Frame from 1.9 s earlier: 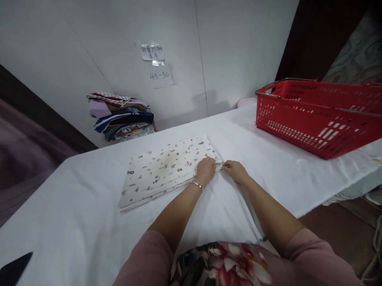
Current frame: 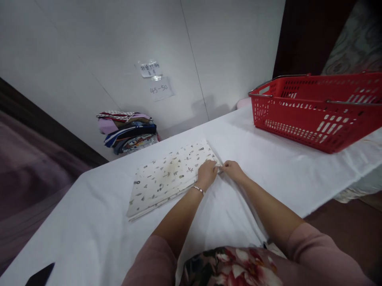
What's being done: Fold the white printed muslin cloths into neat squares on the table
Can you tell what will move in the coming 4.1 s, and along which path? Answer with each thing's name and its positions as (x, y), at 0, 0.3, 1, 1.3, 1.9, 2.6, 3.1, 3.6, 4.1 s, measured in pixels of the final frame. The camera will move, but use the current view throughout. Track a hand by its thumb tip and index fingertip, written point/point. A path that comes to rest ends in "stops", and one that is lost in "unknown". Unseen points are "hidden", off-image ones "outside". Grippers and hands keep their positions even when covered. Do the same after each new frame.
white printed muslin cloth: (171, 173) (171, 173) (171, 173) (171, 174) (171, 174) (170, 174) (170, 176) (171, 175) (182, 172)
left hand: (216, 167)/(217, 165) (219, 169)/(217, 166) (215, 163)/(215, 161) (216, 165)/(216, 162) (217, 168)/(217, 166) (213, 162)/(214, 159) (215, 166)/(216, 166) (219, 171)/(221, 169) (205, 182)/(210, 178)
right hand: (221, 168)/(224, 170) (220, 165)/(223, 168) (221, 169)/(224, 169) (222, 169)/(223, 169) (222, 165)/(223, 162) (218, 173)/(220, 172) (220, 167)/(222, 164) stops

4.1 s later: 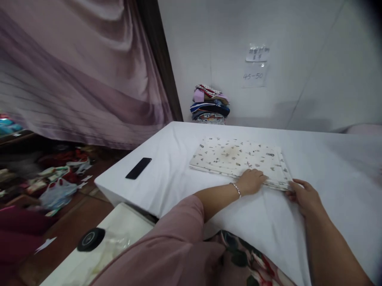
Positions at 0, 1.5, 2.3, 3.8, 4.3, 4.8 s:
white printed muslin cloth: (240, 159) (239, 160) (240, 160) (232, 166) stops
left hand: (259, 182)/(266, 182) (192, 162)/(191, 162) (193, 166)/(192, 167) (187, 172)/(185, 168) (216, 185)/(219, 180) (217, 183)/(221, 177)
right hand: (288, 182)/(290, 179) (287, 183)/(293, 181) (288, 183)/(293, 181) (293, 197)/(299, 191) (254, 195)/(251, 187) (251, 192)/(247, 186)

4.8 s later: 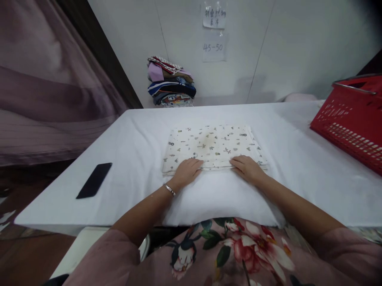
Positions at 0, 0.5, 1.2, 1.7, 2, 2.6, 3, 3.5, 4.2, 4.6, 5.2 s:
left hand: (201, 169)/(203, 162) (201, 163)/(204, 161) (187, 168)/(195, 162) (173, 174)/(181, 162) (204, 158)/(202, 149) (187, 143)/(182, 137) (192, 135)/(187, 130) (191, 132)/(183, 128) (193, 134)/(187, 129) (182, 139)/(177, 135) (172, 147)/(168, 151)
right hand: (233, 168)/(229, 163) (231, 164)/(225, 161) (231, 168)/(225, 165) (232, 168)/(225, 166) (222, 159)/(218, 152) (230, 142)/(233, 135) (224, 134)/(227, 126) (224, 132)/(227, 127) (217, 135)/(218, 129) (234, 136)/(235, 132) unknown

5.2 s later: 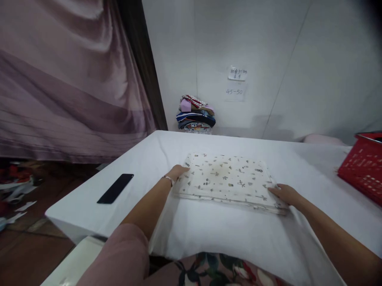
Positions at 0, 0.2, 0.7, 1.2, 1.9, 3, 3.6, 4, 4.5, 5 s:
left hand: (189, 169)/(185, 172) (190, 175)/(184, 178) (179, 189)/(174, 194) (179, 192)/(175, 195) (179, 190)/(181, 191) (182, 191)/(186, 187) (188, 191)/(193, 188) (187, 186)/(192, 183) (183, 195)/(192, 189) (182, 189)/(191, 187)

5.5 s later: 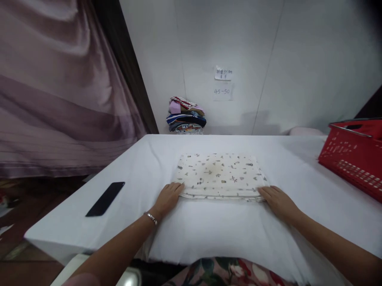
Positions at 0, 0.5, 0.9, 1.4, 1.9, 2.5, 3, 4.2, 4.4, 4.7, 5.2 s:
white printed muslin cloth: (220, 175) (229, 131) (228, 179) (225, 121) (224, 170) (222, 172) (220, 173) (225, 176) (222, 176) (226, 176) (227, 174)
left hand: (176, 194)/(185, 188) (169, 121)/(173, 119) unknown
right hand: (268, 198)/(254, 190) (297, 122)/(286, 115) (283, 131)/(284, 137) (284, 134)/(273, 131) (277, 192)/(267, 189) (255, 179)/(248, 170) (243, 163)/(247, 158) (238, 161)/(241, 157) (229, 159)/(232, 154) (220, 162)/(223, 158) (239, 191)/(235, 186)

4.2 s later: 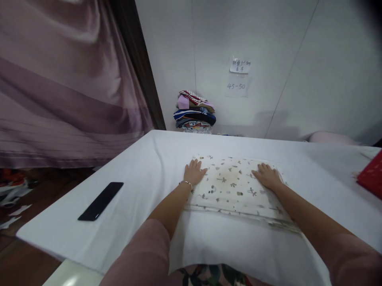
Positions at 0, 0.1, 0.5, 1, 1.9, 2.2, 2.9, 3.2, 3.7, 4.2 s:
right hand: (252, 170)/(255, 165) (241, 167)/(244, 160) (230, 169)/(233, 164) (253, 211)/(247, 202) (246, 211)/(240, 207) (246, 209)/(241, 206) (245, 213)/(239, 207) (247, 211)/(240, 208) (245, 214)/(240, 211) (284, 210)/(286, 221)

